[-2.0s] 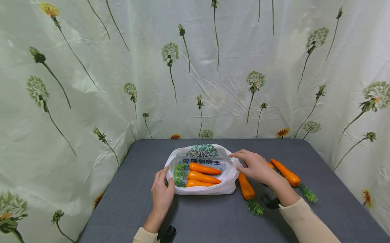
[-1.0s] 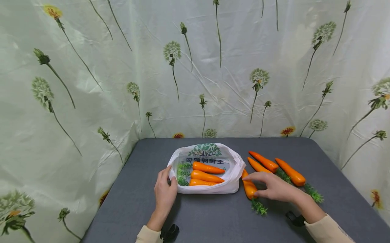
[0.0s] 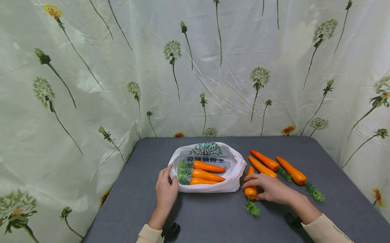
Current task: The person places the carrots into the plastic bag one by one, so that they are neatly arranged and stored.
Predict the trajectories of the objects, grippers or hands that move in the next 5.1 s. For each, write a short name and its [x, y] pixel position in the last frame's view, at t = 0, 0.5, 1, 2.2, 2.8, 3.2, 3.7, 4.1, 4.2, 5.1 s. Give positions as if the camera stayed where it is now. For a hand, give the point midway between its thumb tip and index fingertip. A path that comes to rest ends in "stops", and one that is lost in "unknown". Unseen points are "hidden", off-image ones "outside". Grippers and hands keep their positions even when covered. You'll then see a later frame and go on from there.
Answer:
orange carrot with green leaves: [250, 187] [249, 189] [250, 191] [244, 175] [232, 162] [221, 154] [211, 150] [205, 151] [204, 153] [202, 156]
right hand: [249, 195] [245, 195] [244, 195] [236, 179] [225, 167] [215, 158] [204, 154] [198, 155] [197, 156] [195, 157]

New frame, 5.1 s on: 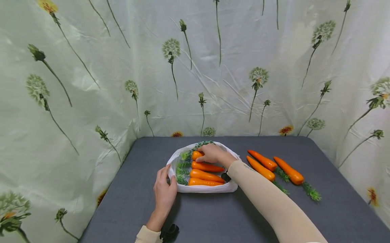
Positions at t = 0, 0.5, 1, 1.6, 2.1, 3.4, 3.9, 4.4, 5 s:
right hand: [194, 157] [198, 157] [199, 158] [199, 154] [206, 147] [246, 152] [256, 161] [259, 165] [254, 172]

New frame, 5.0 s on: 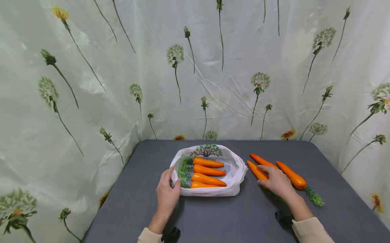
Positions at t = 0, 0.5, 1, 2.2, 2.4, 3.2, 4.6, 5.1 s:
orange carrot with green leaves: [258, 173] [258, 173] [258, 173] [257, 169] [256, 168] [254, 162] [244, 153] [234, 149]
right hand: [256, 175] [255, 178] [256, 178] [258, 173] [258, 173] [257, 166] [245, 157] [236, 153]

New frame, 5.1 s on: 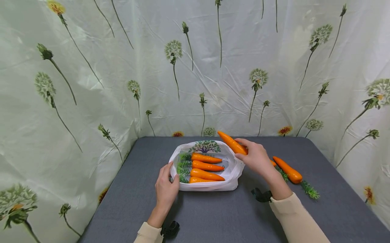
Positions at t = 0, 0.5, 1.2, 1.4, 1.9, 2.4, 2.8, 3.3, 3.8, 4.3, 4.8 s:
orange carrot with green leaves: [233, 144] [221, 139] [208, 141] [206, 145] [203, 155] [202, 158] [201, 158] [200, 158] [203, 158] stops
right hand: [234, 148] [222, 143] [208, 145] [206, 149] [205, 158] [206, 160] [204, 160] [203, 160] [204, 157] [211, 150] [231, 146]

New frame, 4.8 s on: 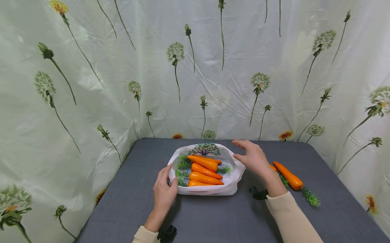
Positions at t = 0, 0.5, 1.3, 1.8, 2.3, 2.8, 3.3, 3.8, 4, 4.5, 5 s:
red-orange carrot with green leaves: [272, 167] [272, 167] [272, 167] [260, 163] [261, 164] [260, 162] [260, 161] [258, 154] [255, 150] [245, 145] [232, 145]
right hand: [232, 150] [249, 154] [259, 162] [260, 167] [260, 168] [260, 168] [259, 165] [256, 157] [254, 154] [245, 148] [233, 145]

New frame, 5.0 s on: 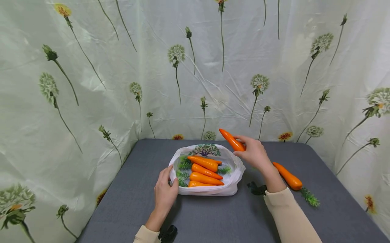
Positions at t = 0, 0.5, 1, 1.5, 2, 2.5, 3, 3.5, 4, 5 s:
red-orange carrot with green leaves: [233, 142] [219, 143] [210, 144] [202, 145] [198, 157] [198, 166] [200, 169] [201, 169] [202, 169] [204, 170]
right hand: [233, 146] [219, 147] [209, 149] [201, 150] [199, 161] [200, 169] [201, 171] [203, 171] [203, 172] [217, 163]

